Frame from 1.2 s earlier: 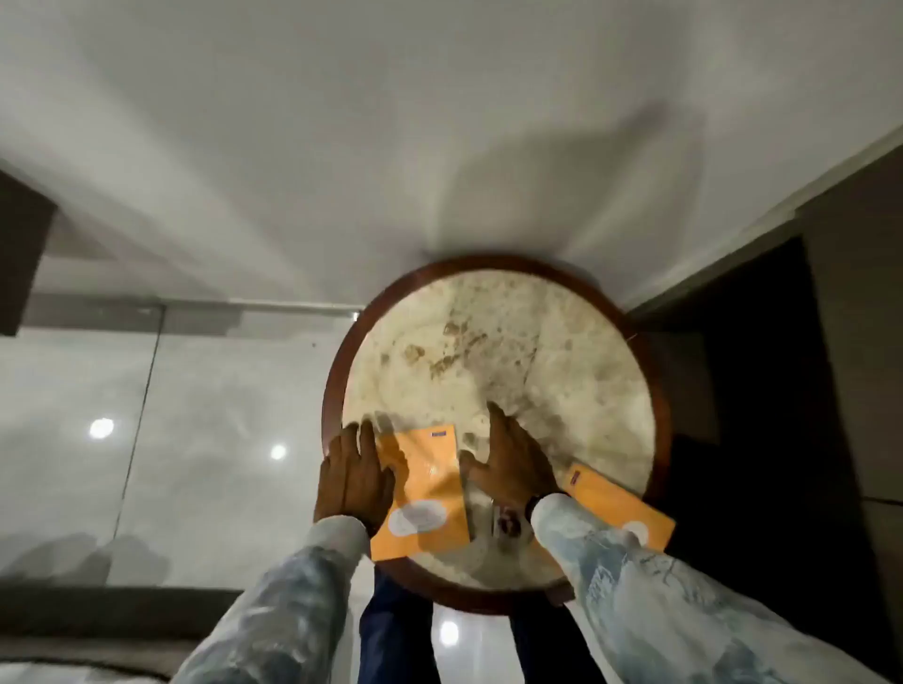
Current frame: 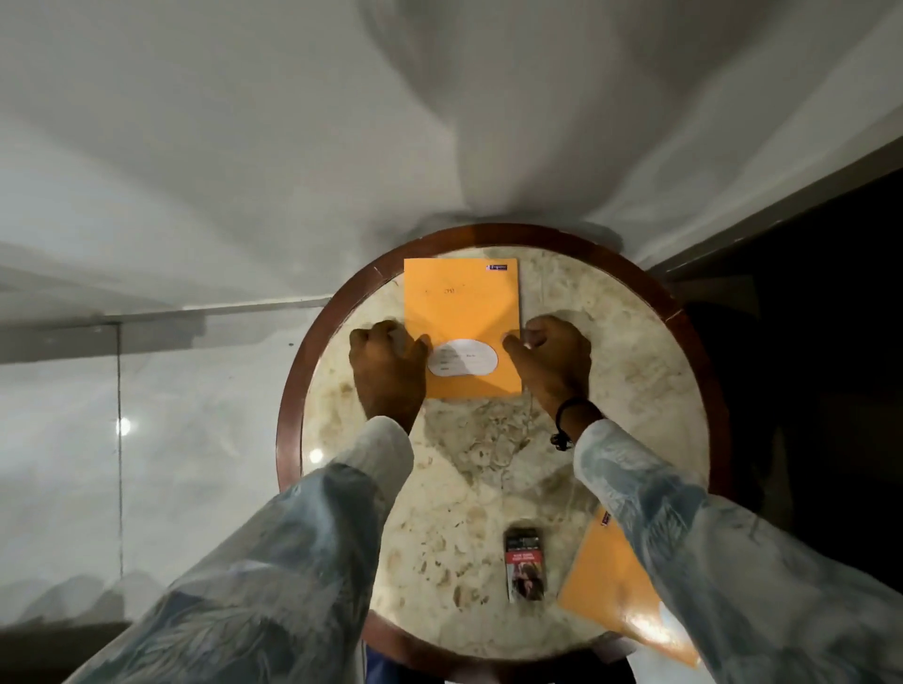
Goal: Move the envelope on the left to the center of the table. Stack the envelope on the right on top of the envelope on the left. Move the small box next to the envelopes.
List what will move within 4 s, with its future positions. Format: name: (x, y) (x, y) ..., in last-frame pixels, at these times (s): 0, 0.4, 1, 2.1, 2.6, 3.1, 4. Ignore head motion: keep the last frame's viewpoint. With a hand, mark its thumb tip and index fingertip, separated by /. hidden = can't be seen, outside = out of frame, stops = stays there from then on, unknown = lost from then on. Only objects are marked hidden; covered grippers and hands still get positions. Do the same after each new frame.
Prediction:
orange envelope with white label: (635, 582) (664, 585) (658, 564) (475, 331) (480, 319) (463, 333) (460, 331)
small black and red box: (525, 564) (525, 564) (525, 564) (525, 564) (525, 564) (525, 564) (585, 388)
left hand: (422, 338)/(405, 338) (557, 544)/(552, 546) (630, 580)/(612, 596) (445, 340)/(420, 312) (439, 339)/(410, 310) (433, 335)/(397, 310) (486, 342)/(450, 293)
right hand: (505, 339)/(522, 347) (642, 553)/(653, 511) (669, 583)/(706, 524) (514, 332)/(528, 347) (510, 336)/(530, 312) (510, 345)/(521, 359) (574, 429)/(604, 368)

